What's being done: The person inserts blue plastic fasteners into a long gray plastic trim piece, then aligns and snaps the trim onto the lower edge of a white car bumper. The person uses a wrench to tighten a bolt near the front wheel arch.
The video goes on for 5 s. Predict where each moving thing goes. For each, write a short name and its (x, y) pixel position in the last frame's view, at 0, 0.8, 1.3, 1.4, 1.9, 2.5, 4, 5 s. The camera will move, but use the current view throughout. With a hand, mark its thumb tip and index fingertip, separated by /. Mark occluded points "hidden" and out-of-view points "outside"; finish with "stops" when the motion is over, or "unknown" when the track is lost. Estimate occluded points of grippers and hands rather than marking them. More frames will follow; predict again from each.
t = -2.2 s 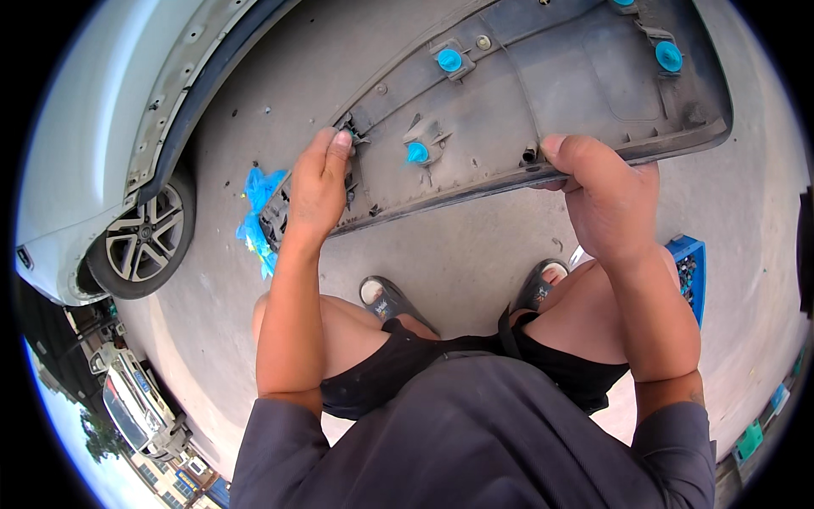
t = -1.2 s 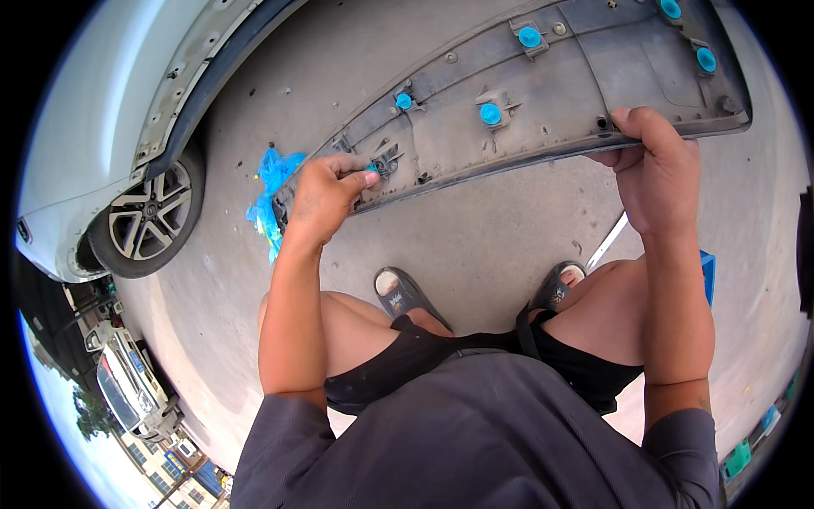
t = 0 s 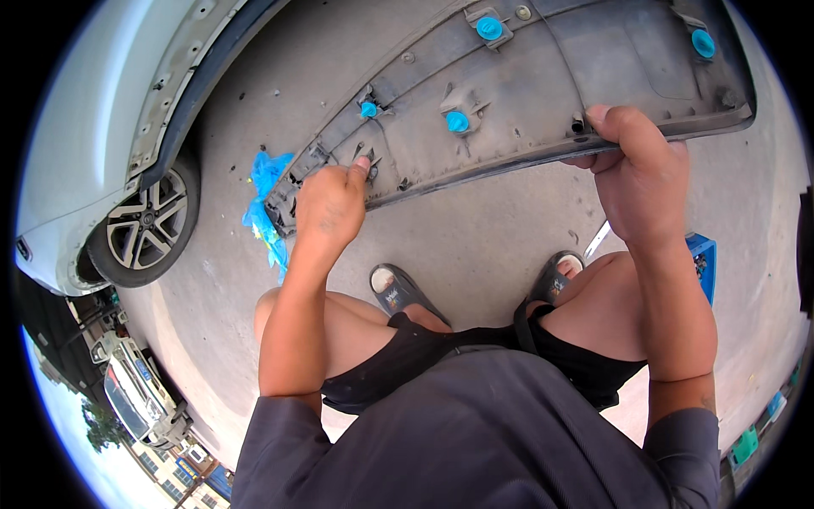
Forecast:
long gray plastic trim piece: (566, 70) (572, 72) (458, 94) (468, 85) (603, 64) (606, 75) (573, 115) (575, 129)
blue plastic fastener: hidden (362, 171) (566, 213) stops
left hand: (363, 160)/(351, 196) (351, 173)/(352, 208) (330, 160)/(311, 137) (335, 161)/(314, 143) (401, 141)/(369, 120) (371, 140)/(378, 128) (395, 119)/(395, 123) (401, 102)/(409, 139)
right hand: (604, 108)/(588, 114) (610, 124)/(587, 129) (619, 93)/(594, 97) (629, 81)/(602, 78) (478, 183)/(463, 176) (504, 152)/(488, 160) (465, 191)/(465, 191) (455, 210)/(458, 217)

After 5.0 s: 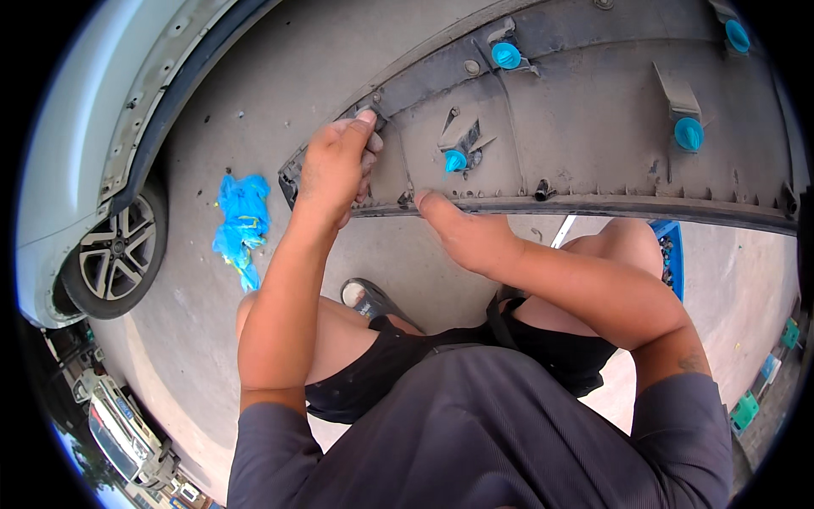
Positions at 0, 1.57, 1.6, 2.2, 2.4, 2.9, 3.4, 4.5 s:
long gray plastic trim piece: (528, 127) (551, 197) stops
handful of blue plastic fasteners: hidden hidden hidden (601, 227) (596, 212) (584, 227) (530, 231) (489, 250)
left hand: (366, 114)/(375, 149) (425, 268)/(426, 253) (426, 269)/(427, 254) (544, 220)/(541, 227) (588, 211)/(588, 210) (566, 197)/(567, 207) (547, 212)/(545, 221) (504, 230)/(500, 240)
right hand: (421, 212)/(424, 219) (641, 251)/(646, 251) (641, 250)/(645, 252) (603, 229)/(599, 219) (595, 214)/(589, 201) (580, 226)/(576, 213) (641, 253)/(646, 248) (662, 267)/(663, 260)

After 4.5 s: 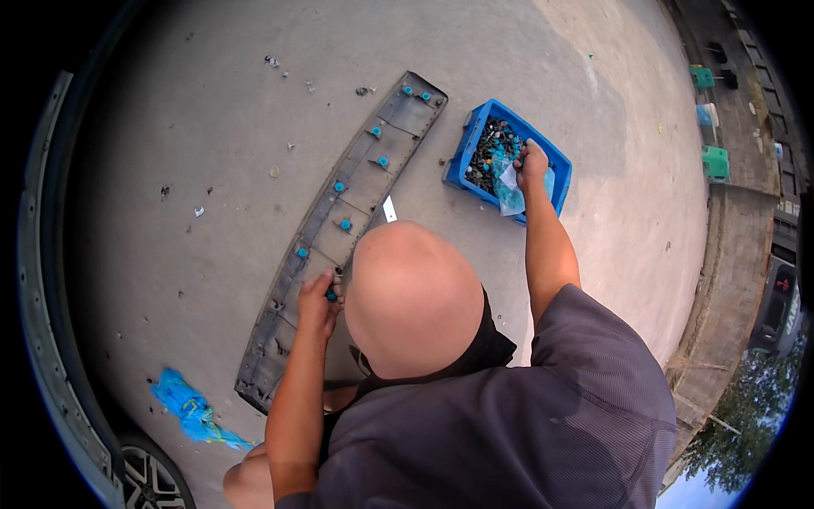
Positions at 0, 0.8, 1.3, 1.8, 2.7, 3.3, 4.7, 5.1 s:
long gray plastic trim piece: (346, 204) (346, 204) (346, 204) (346, 204) (346, 204) (343, 204) (256, 70) (261, 121)
handful of blue plastic fasteners: (332, 295) (325, 307) (324, 300) (325, 220) hidden hidden (171, 370) (167, 379)
left hand: (329, 268)/(334, 278) (320, 280)/(326, 290) (319, 275)/(325, 284) (305, 199)/(320, 204) (362, 260)/(366, 271) (329, 311)/(328, 312) (140, 348)/(163, 329) (132, 352)/(156, 344)
right hand: (519, 146)/(515, 139) (487, 149)/(492, 153) (489, 148)/(492, 153) (331, 228)/(344, 229) (426, 181)/(427, 186) (402, 218)/(408, 213) (185, 264)/(181, 255) (183, 291)/(173, 283)

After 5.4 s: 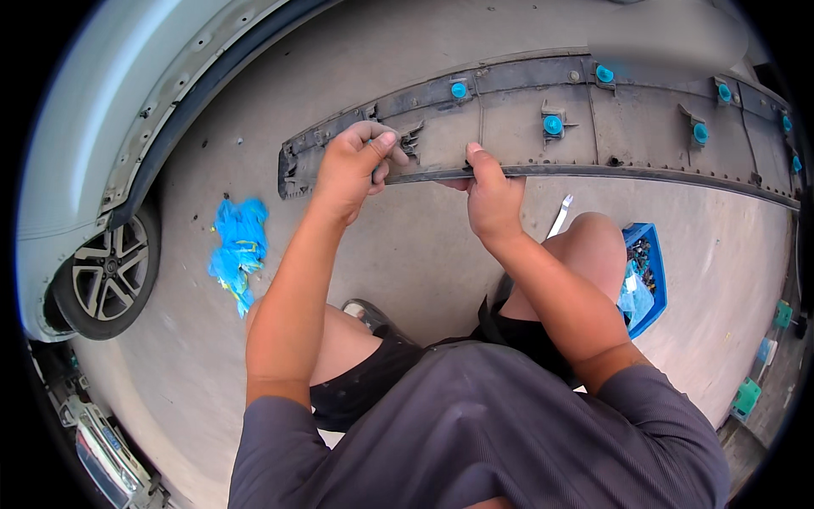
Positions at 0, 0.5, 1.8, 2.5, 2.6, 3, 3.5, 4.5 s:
long gray plastic trim piece: (579, 117) (556, 114) (555, 135) (577, 122) (580, 119) (587, 123) (572, 131) (535, 151)
blue plastic fastener: (383, 147) (408, 150) hidden (385, 150) (401, 149) stops
blue plastic fastener: hidden hidden hidden hidden hidden (344, 122) (358, 121) (379, 123)
handful of blue plastic fasteners: (372, 167) (380, 160) hidden hidden (373, 145) (343, 149) hidden hidden
left hand: (395, 137)/(400, 136) (405, 157)/(398, 147) (404, 143)/(388, 157) (408, 141)/(396, 156) (395, 135)/(388, 152) (344, 114)/(357, 123) (356, 132)/(354, 127) (360, 138)/(362, 147)
right hand: (476, 147)/(467, 135) (461, 149)/(457, 152) (445, 162)/(441, 162) (455, 156)/(453, 150) (460, 153)/(458, 147) (469, 164)/(467, 163) (460, 166)/(458, 170) (457, 171)/(445, 167)

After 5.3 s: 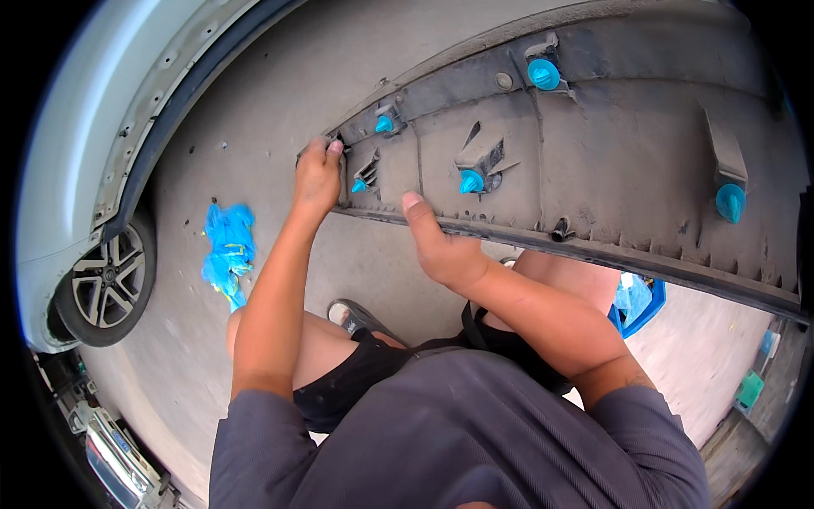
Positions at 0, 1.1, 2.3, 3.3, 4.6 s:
long gray plastic trim piece: (532, 150) (587, 110) (584, 215) (622, 111) (622, 139)
blue plastic fastener: hidden hidden (295, 158) (271, 185) (271, 185)
blue plastic fastener: hidden hidden hidden (246, 162) (261, 147)
left hand: (336, 142)/(330, 156) (294, 158)/(297, 162) (310, 152)/(301, 158) (262, 144)/(271, 140) (263, 141)/(268, 149)
right hand: (403, 214)/(397, 217) (498, 143)/(477, 135) (424, 209)/(420, 200) (518, 148)/(496, 137) (482, 179)/(487, 176)

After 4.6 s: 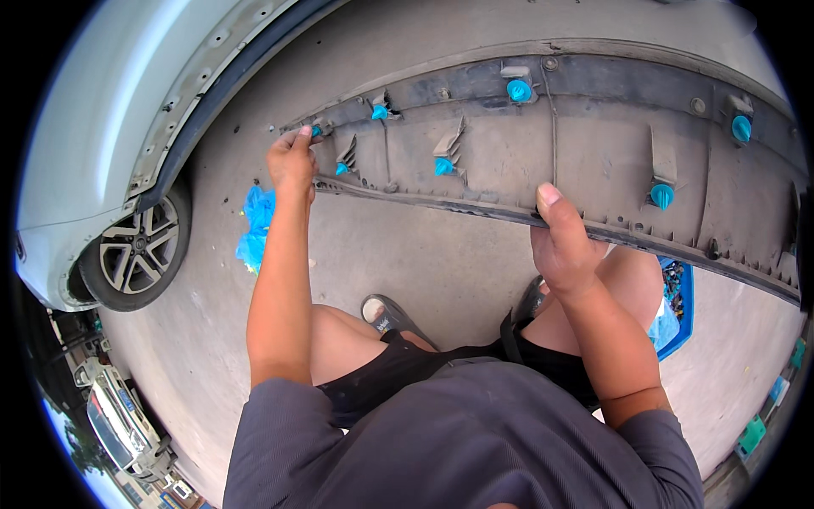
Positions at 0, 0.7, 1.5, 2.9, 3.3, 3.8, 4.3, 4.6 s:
long gray plastic trim piece: (687, 165) (679, 212) (726, 154) (730, 167) (727, 154) (729, 127) (744, 165) (734, 192)
blue plastic fastener: (315, 131) (325, 124) (335, 116) stops
left hand: (314, 128)/(318, 136) (318, 135)/(320, 160) (277, 151)/(287, 146) (308, 160)/(298, 167) (301, 144)/(292, 153) (313, 146)/(303, 156) (375, 172)/(364, 181) (369, 178)/(358, 185)
right hand: (547, 191)/(552, 188) (528, 228)/(522, 222) (612, 179)/(621, 150) (613, 192)/(619, 151) (636, 169)/(609, 152) (645, 144)/(617, 133) (688, 182)/(667, 168) (677, 208)/(658, 191)

